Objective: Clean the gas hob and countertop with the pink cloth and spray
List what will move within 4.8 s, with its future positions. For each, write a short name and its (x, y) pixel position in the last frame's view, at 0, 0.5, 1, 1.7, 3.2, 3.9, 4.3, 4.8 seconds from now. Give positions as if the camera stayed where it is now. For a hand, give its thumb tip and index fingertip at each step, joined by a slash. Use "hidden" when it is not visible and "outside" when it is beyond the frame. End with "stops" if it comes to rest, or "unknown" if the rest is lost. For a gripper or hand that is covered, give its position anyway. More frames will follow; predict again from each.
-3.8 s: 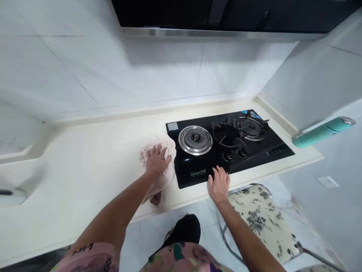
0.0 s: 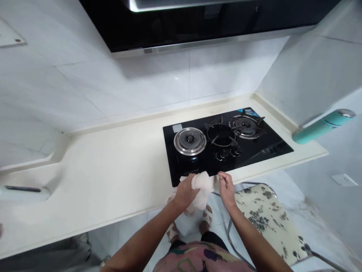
pink cloth: (196, 190) (208, 173) (205, 169) (211, 168) (268, 151) (216, 169) (211, 175) (274, 155)
left hand: (198, 189)/(198, 178) (182, 161)/(178, 155) (153, 180)/(149, 175) (151, 179)/(148, 174) (150, 177)/(145, 171) (152, 177)/(147, 172) (152, 177)/(148, 173) (153, 179)/(149, 174)
right hand: (221, 178)/(218, 175) (234, 192)/(232, 185) (184, 165)/(189, 156) (204, 163)/(204, 158) (266, 146)/(266, 147) (212, 181)/(215, 174) (215, 186)/(214, 177) (267, 160)/(275, 159)

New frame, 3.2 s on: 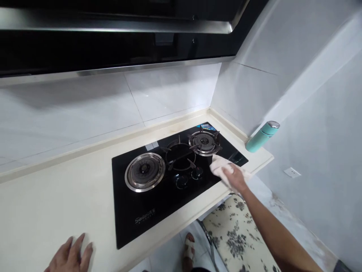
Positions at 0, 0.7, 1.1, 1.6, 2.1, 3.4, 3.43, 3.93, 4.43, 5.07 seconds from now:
pink cloth: (227, 170) (179, 204) (173, 214) (234, 172) (145, 236) outside outside (157, 227) (141, 210) (53, 208)
left hand: (86, 246)/(82, 234) (89, 244)/(85, 235) (89, 245)/(85, 236) (92, 247)/(88, 237) (94, 249)/(91, 237) outside outside outside outside outside
right hand: (224, 166)/(225, 165) (175, 223)/(178, 211) (178, 230)/(178, 216) (229, 179)/(237, 175) (140, 263)/(141, 247) outside outside (149, 229)/(162, 209) (123, 217)/(130, 199) (50, 200)/(62, 186)

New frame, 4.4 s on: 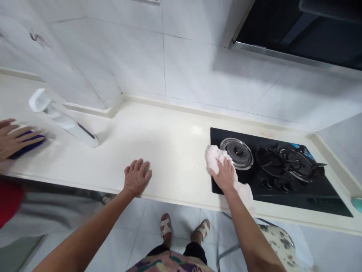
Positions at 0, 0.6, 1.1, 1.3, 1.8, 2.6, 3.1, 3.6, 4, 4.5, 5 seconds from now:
pink cloth: (227, 173) (206, 134) (200, 138) (199, 139) (190, 193) (203, 170) (160, 191) (213, 199) (278, 208) (353, 221) outside
left hand: (149, 170)/(148, 163) (149, 171)/(149, 164) (150, 172)/(149, 165) (149, 172)/(149, 165) (146, 172)/(149, 164) (146, 171)/(148, 164) (146, 168)/(147, 161) (145, 164)/(146, 158) (182, 170)/(177, 161) unknown
right hand: (211, 168)/(217, 160) (214, 129)/(216, 124) unknown

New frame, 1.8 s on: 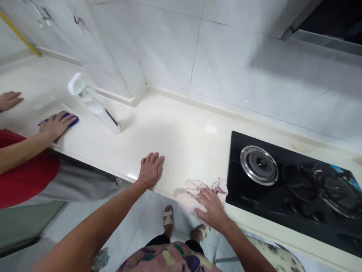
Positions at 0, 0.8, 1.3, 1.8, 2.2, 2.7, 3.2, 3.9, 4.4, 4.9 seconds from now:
pink cloth: (201, 196) (217, 174) (171, 187) (224, 208) (298, 235) outside outside (305, 244) (247, 224) (189, 204)
left hand: (159, 165)/(163, 158) (159, 164)/(162, 157) (160, 162)/(162, 155) (160, 157)/(160, 151) (196, 171)/(191, 160) unknown
right hand: (196, 206)/(195, 200) (205, 177)/(209, 173) (162, 205)/(166, 192) (219, 221)/(217, 205) (294, 246)/(288, 229) outside outside (314, 241)/(299, 237) unknown

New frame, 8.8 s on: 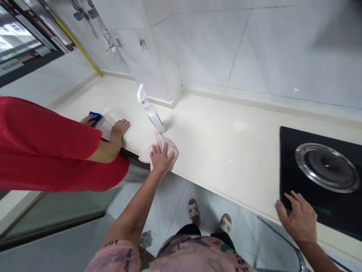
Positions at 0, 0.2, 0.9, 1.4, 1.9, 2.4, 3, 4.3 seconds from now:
pink cloth: (162, 152) (177, 155) (205, 174) (179, 157) (245, 194) (263, 203) (334, 253) outside
left hand: (173, 153)/(165, 143) (190, 159)/(186, 149) (204, 189)/(205, 174) (182, 163)/(179, 157) (257, 218)/(256, 203) (272, 226)/(276, 215) (260, 229)/(264, 203) outside/(348, 224)
right hand: (279, 203)/(285, 195) (279, 202)/(285, 194) (279, 201)/(285, 194) (279, 200)/(284, 193) (282, 199)/(284, 192) (292, 210)/(283, 204) (361, 268)/(339, 260) outside

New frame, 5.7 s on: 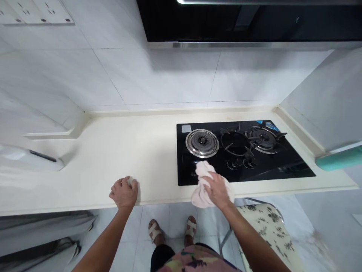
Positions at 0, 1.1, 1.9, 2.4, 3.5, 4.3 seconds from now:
pink cloth: (209, 187) (235, 190) (227, 195) (277, 170) (192, 175) (183, 182)
right hand: (204, 185)/(200, 178) (232, 185)/(231, 179) (235, 184)/(233, 176) (285, 158)/(286, 155) (185, 179)/(188, 174) (173, 186)/(175, 175)

